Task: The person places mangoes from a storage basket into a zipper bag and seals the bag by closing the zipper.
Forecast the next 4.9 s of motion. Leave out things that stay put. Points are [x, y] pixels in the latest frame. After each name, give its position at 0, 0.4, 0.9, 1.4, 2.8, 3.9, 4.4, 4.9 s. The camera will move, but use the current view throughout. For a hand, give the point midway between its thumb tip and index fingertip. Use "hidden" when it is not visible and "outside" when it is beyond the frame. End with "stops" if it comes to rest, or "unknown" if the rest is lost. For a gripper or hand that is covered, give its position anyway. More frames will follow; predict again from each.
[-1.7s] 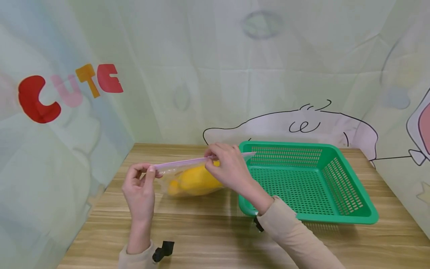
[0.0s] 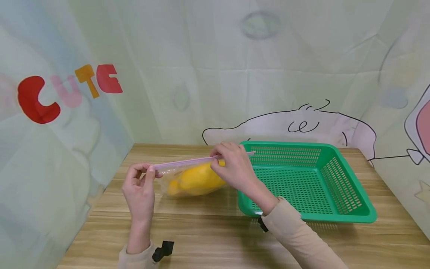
right hand: [206, 159] [207, 158] [209, 158] [211, 158] [216, 159] [220, 157] [223, 157] [226, 157]

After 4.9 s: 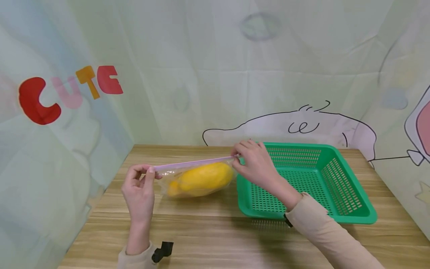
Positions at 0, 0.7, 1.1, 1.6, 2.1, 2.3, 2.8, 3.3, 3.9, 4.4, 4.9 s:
left hand: [147, 167] [147, 167] [147, 167] [147, 167] [146, 167] [146, 166] [146, 166] [146, 167] [147, 166] [148, 170] [152, 176]
right hand: [226, 158] [230, 157] [231, 157] [233, 158] [235, 157] [236, 157] [238, 157] [239, 157] [236, 154] [223, 163] [208, 179]

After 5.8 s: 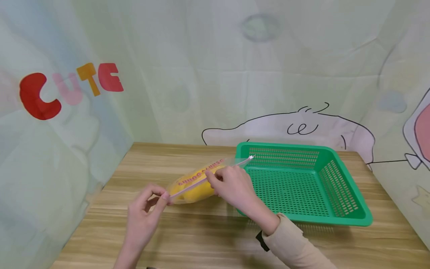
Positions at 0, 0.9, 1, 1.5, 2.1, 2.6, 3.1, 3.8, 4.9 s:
clear zipper bag of mangoes: [200, 183] [202, 184] [202, 184] [203, 185] [202, 185] [201, 186] [202, 187] [206, 188] [206, 194]
left hand: [163, 194] [181, 207] [184, 207] [184, 189] [186, 170] [185, 165] [189, 161] [189, 160] [176, 172]
right hand: [204, 182] [207, 184] [208, 184] [215, 185] [221, 185] [225, 184] [230, 183] [234, 183] [231, 176]

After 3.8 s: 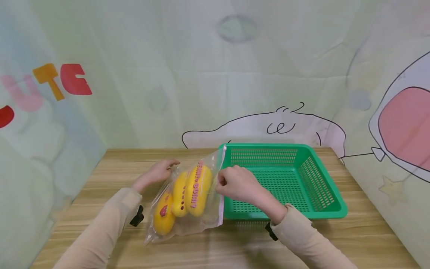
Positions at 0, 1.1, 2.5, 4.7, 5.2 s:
clear zipper bag of mangoes: [187, 194] [188, 200] [182, 201] [170, 202] [170, 200]
left hand: [169, 166] [156, 179] [134, 196] [109, 237] [109, 239]
right hand: [216, 187] [213, 180] [210, 165] [187, 154] [181, 155]

